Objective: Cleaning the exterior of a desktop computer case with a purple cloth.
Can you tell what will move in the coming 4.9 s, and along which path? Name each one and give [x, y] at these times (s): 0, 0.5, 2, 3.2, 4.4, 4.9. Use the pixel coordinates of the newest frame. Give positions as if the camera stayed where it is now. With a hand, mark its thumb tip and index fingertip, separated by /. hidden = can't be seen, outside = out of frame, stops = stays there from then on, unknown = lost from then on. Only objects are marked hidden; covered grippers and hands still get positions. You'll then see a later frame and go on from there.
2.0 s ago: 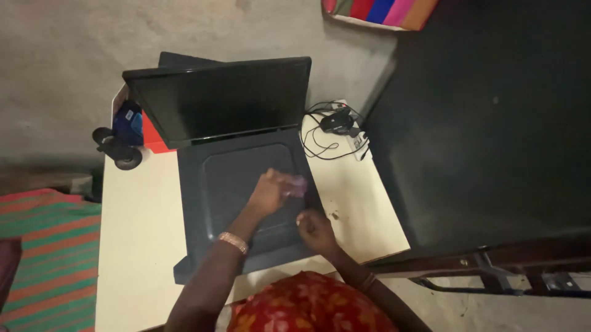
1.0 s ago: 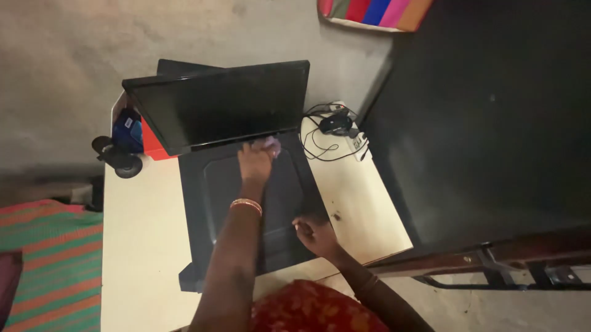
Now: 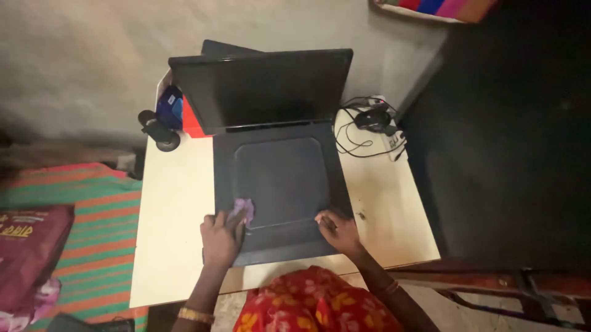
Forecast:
purple cloth: [242, 210] [218, 137] [265, 243] [347, 250] [380, 232] [404, 215]
black desktop computer case: [280, 192] [280, 192] [280, 192] [280, 192] [295, 193] [298, 222]
left hand: [241, 223]/[240, 214] [221, 143]/[216, 130] [260, 240]/[272, 237] [262, 227]/[260, 210] [248, 255]/[224, 225] [228, 245]/[205, 215]
right hand: [321, 220]/[320, 217] [320, 223]/[318, 220] [315, 225]/[314, 220] [346, 245]/[343, 227] [383, 235]/[394, 227] [408, 216]/[411, 205]

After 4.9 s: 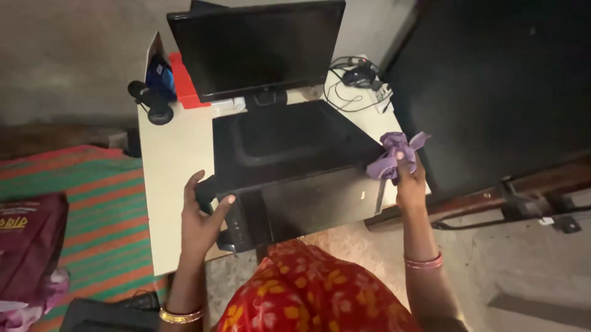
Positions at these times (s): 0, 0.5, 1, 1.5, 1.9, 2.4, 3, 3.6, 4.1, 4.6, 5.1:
purple cloth: [395, 155] [369, 89] [336, 52] [325, 71] [331, 69] [349, 87] [325, 42] [243, 36] [215, 59] [238, 48] [295, 43]
black desktop computer case: [295, 175] [277, 151] [255, 108] [239, 119] [247, 124] [262, 134] [251, 104] stops
left hand: [232, 199]/[203, 174] [192, 135]/[167, 122] [160, 81]/[136, 76] [147, 106]/[115, 86] [153, 112]/[123, 97] [163, 125]/[139, 104] [154, 92]/[136, 72] [220, 61]/[211, 36] [225, 95]/[207, 74] [239, 129]/[211, 95] [237, 129]/[209, 96]
right hand: [400, 154]/[401, 146] [374, 89]/[373, 80] [338, 59]/[351, 42] [325, 75]/[333, 52] [331, 78]/[341, 60] [349, 91]/[353, 72] [328, 50]/[334, 28] [251, 49]/[257, 18] [233, 69]/[222, 55] [247, 55]/[238, 54] [307, 63]/[290, 49]

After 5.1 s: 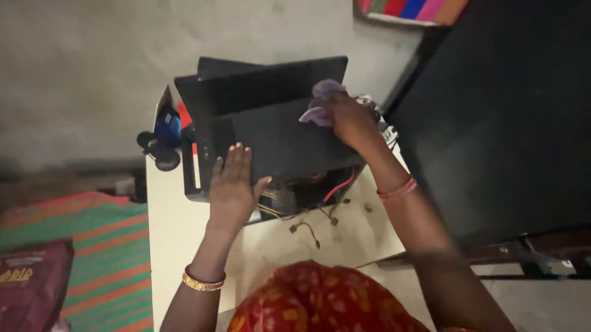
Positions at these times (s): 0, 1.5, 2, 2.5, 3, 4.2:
purple cloth: [321, 102] [351, 119] [367, 143] [257, 123] [252, 158] [193, 166]
left hand: [270, 179]/[245, 150] [269, 180]/[249, 152] [269, 182]/[250, 152] [286, 166]/[270, 124] [251, 174]/[256, 150] [189, 178]/[188, 159]
right hand: [332, 118]/[317, 107] [364, 132]/[349, 117] [383, 162]/[364, 144] [281, 151]/[275, 120] [322, 134]/[323, 118] [327, 139]/[323, 131]

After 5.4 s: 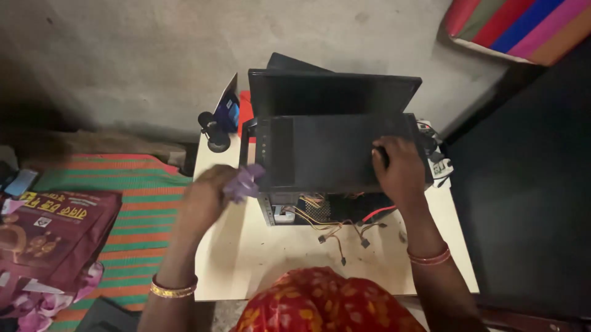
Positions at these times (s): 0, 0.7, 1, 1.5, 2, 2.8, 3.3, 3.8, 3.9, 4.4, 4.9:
purple cloth: [244, 183] [271, 166] [278, 184] [285, 128] [282, 175] [261, 137] [290, 210] [314, 158] [316, 147] [349, 150] [314, 150]
left hand: [232, 192]/[237, 172] [258, 179]/[267, 158] [262, 189]/[277, 175] [277, 134]/[286, 120] [267, 185]/[286, 168] [252, 140]/[257, 122] [278, 220]/[283, 187] [297, 187]/[291, 163] stops
right hand: [376, 152]/[379, 144] [376, 152]/[378, 142] [375, 156]/[377, 146] [374, 153]/[374, 146] [374, 152]/[374, 144] [373, 152]/[372, 145] [324, 194]/[321, 173] [319, 174]/[304, 159] [333, 158]/[315, 147] [361, 160]/[339, 151] [324, 161]/[303, 157]

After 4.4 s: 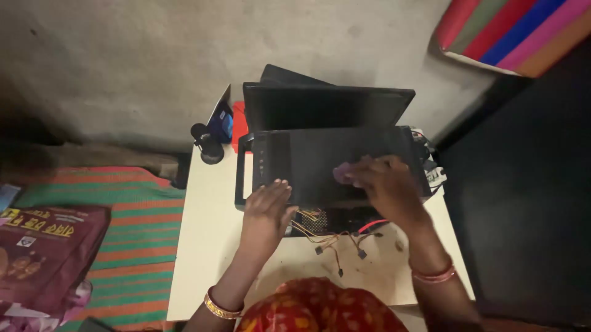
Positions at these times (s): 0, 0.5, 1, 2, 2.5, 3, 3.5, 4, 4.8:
purple cloth: [347, 172] [311, 173] [339, 157] [410, 192] [430, 199] [420, 194] [385, 207] [428, 206] [318, 213]
left hand: [295, 209]/[288, 189] [294, 208]/[287, 188] [293, 210]/[286, 190] [287, 210]/[281, 191] [283, 207]/[280, 189] [284, 203]/[280, 186] [285, 203]/[281, 186] [290, 207]/[288, 189] [307, 222]/[314, 205]
right hand: [359, 182]/[337, 174] [321, 184]/[300, 180] [337, 168]/[321, 154] [421, 196]/[399, 184] [441, 213]/[422, 195] [426, 216]/[420, 196] [396, 214]/[403, 206] [431, 210]/[436, 198] [359, 226]/[352, 215]

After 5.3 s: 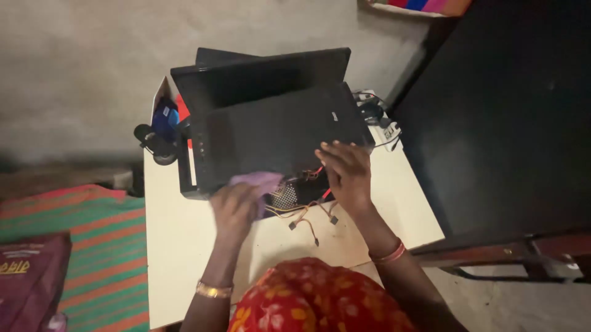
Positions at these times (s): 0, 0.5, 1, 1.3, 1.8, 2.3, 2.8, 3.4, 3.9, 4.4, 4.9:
purple cloth: [258, 186] [244, 194] [297, 183] [231, 184] [253, 171] [353, 152] [351, 149] [379, 170] [362, 159] [358, 163] [358, 170]
black desktop computer case: [275, 148] [275, 148] [275, 148] [275, 148] [260, 153] [263, 152] [273, 144] stops
left hand: [262, 194]/[269, 182] [244, 204]/[242, 199] [293, 198]/[296, 185] [237, 202]/[238, 189] [261, 191]/[263, 176] [351, 167]/[357, 150] [351, 160]/[357, 144] [354, 180]/[353, 153] [329, 161]/[337, 138] stops
right hand: [327, 161]/[319, 152] [324, 167]/[314, 160] [326, 173]/[314, 163] [319, 173]/[308, 163] [340, 166]/[333, 152] [376, 160]/[359, 142] [375, 158]/[360, 142] [374, 170]/[380, 149] [367, 155]/[367, 145] [366, 159]/[366, 151] [367, 163]/[365, 154]

